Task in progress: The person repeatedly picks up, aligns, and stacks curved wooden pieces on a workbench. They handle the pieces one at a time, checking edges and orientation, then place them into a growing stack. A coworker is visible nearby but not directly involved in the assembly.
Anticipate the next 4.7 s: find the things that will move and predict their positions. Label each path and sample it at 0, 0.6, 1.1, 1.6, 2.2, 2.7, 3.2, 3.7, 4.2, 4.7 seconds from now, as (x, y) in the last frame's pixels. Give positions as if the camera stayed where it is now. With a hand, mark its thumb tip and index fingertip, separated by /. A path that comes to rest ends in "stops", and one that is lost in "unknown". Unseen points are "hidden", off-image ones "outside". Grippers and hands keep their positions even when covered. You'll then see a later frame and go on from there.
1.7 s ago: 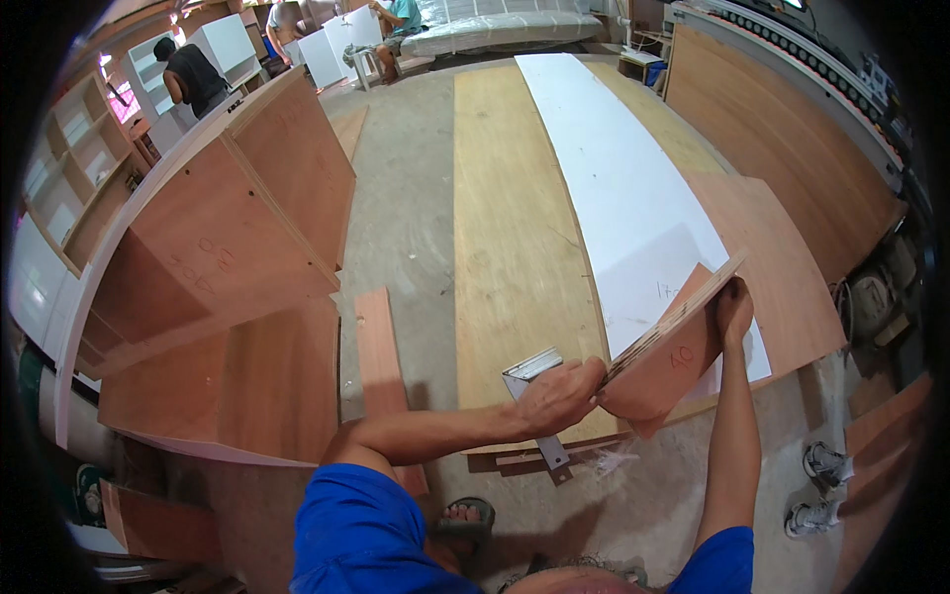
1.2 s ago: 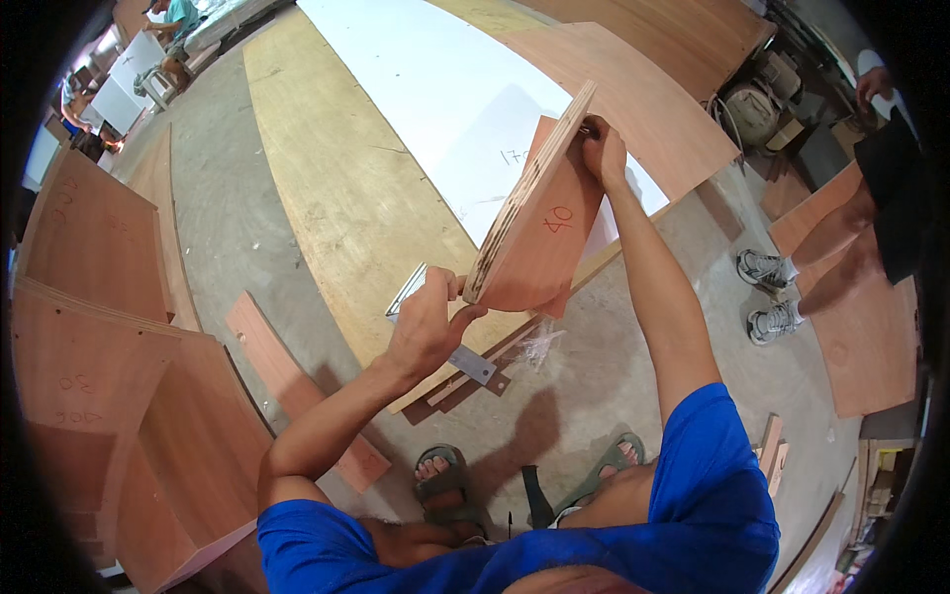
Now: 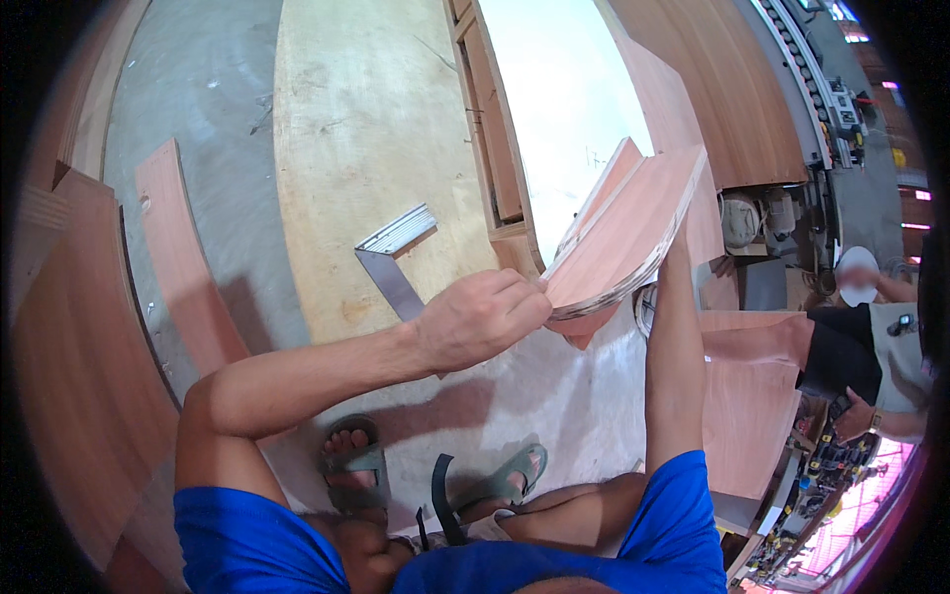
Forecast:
curved plywood panel assembly marked 40: (623, 238) (624, 237) (619, 238) (619, 238) (621, 240) (623, 241) (622, 240) (622, 242) (627, 240) (589, 238)
left hand: (530, 321)/(527, 312) (534, 312)/(540, 294) (531, 314)/(533, 287) (531, 313)/(518, 290) (517, 308)/(515, 294) (523, 307)/(525, 296) (521, 313)/(541, 288) (527, 318)/(542, 292) (531, 315)/(541, 295) (503, 299)/(526, 281)

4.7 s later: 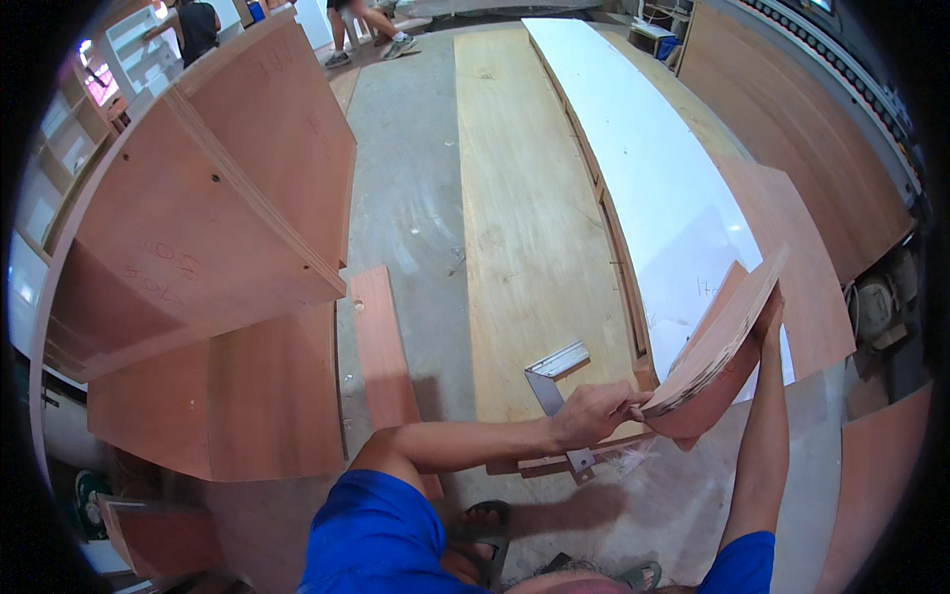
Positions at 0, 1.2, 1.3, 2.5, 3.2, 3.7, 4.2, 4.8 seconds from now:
curved plywood panel assembly marked 40: (712, 361) (706, 356) (704, 356) (706, 356) (699, 354) (706, 358) (729, 359) (733, 358)
left hand: (630, 411)/(647, 395) (630, 406)/(621, 402) (630, 406)/(621, 402) (639, 414)/(635, 394) (629, 414)/(621, 396) (634, 416)/(622, 404) (645, 424)/(661, 393) (641, 418)/(661, 391)

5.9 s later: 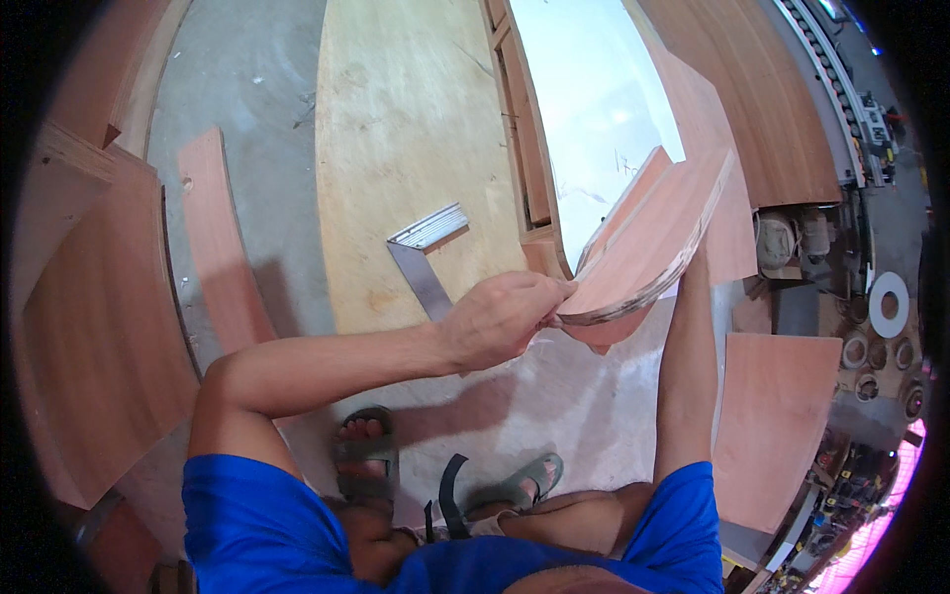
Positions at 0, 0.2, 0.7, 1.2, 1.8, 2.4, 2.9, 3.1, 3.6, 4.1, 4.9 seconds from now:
curved plywood panel assembly marked 40: (646, 247) (652, 249) (652, 260) (646, 260) (651, 264) (645, 256) (633, 245) (667, 285) (667, 285) (667, 285) (626, 241)
left hand: (554, 319)/(575, 288) (548, 321)/(573, 286) (541, 307)/(529, 291) (537, 307)/(527, 293) (545, 299)/(531, 297) (541, 303)/(546, 298) (526, 307)/(508, 296) (586, 296)/(576, 268) (869, 302)/(842, 257) (732, 138)/(661, 99) (667, 178)/(625, 167)
right hand: (687, 185)/(679, 180) (679, 182)/(672, 177) (669, 171)/(678, 158) (660, 166)/(670, 154) (667, 166)/(675, 153) (665, 168)/(675, 154) (683, 172)/(693, 159) (733, 189)/(739, 175) (846, 305)/(856, 238) (751, 224)/(737, 212) (644, 227)/(647, 212)

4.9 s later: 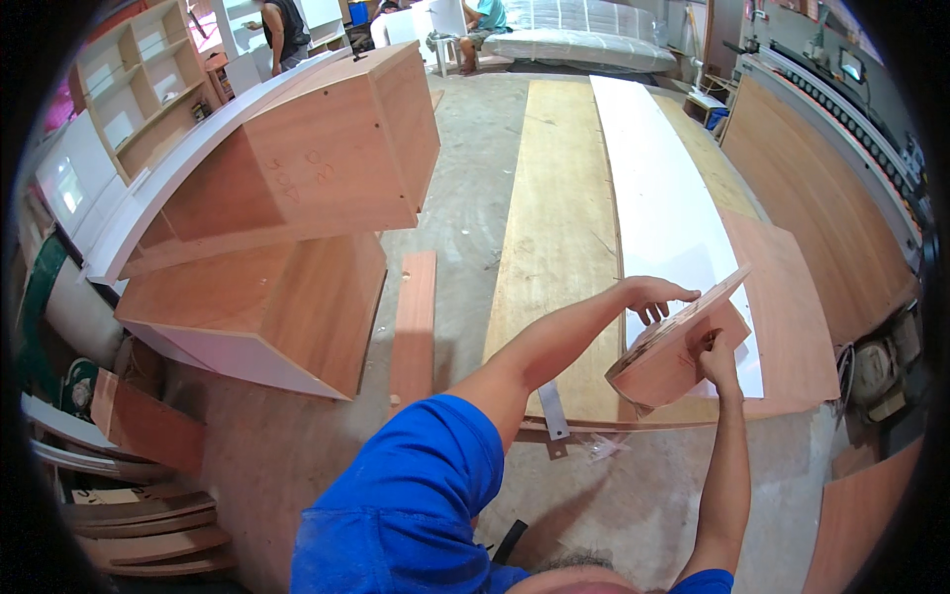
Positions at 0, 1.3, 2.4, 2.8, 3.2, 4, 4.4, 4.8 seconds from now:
left hand: (697, 295)/(683, 303) (708, 301)/(698, 305) (707, 305)/(697, 323) (705, 305)/(693, 325) (712, 310)/(704, 324) (708, 308)/(698, 326) stops
right hand: (703, 348)/(707, 338) (690, 343)/(702, 338) (689, 337)/(699, 328) (689, 337)/(698, 326) (694, 337)/(705, 324) (731, 301)/(736, 297) stops

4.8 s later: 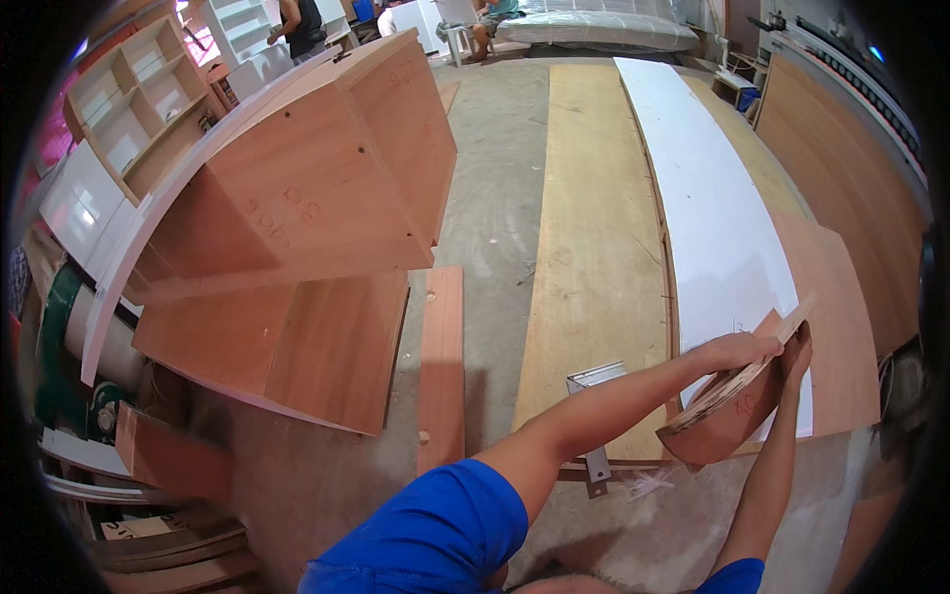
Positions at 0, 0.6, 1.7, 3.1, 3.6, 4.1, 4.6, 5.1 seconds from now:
curved plywood panel assembly marked 40: (729, 399) (741, 393) (745, 389) (743, 392) (746, 395) (752, 391) stops
left hand: (777, 350)/(758, 365) (784, 347)/(767, 360) (669, 435)/(685, 411) (660, 447)/(676, 423) stops
right hand: (790, 322)/(795, 316) (824, 303)/(808, 305) (826, 304)/(817, 303) (825, 307)/(816, 308) (830, 300)/(806, 304) stops

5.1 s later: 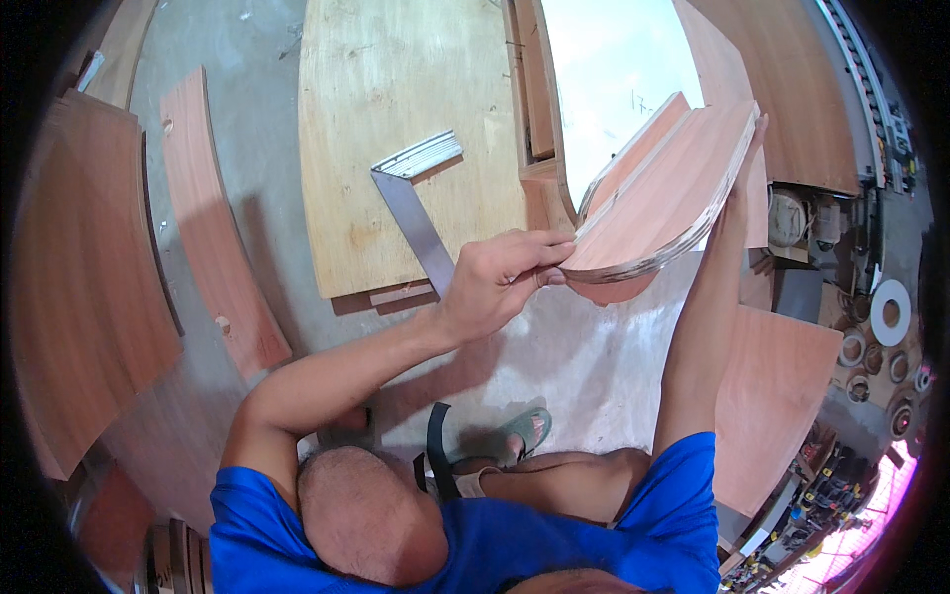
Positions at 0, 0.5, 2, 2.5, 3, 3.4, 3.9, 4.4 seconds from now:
curved plywood panel assembly marked 40: (662, 195) (664, 198) (633, 199) (636, 191) (636, 190) (631, 192) (600, 163) (611, 168)
left hand: (549, 273)/(569, 246) (552, 273)/(569, 246) (531, 258)/(545, 244) (520, 250)/(528, 235) (521, 238)/(530, 236) (514, 245)/(531, 234) (553, 192)/(557, 167) (696, 115)/(683, 120)
right hand: (770, 126)/(720, 106) (767, 122)/(725, 104) (743, 114)/(695, 99) (744, 109)/(711, 96) (740, 107)/(701, 91) (749, 108)/(710, 86) (746, 105)/(719, 90) (733, 96)/(702, 88)

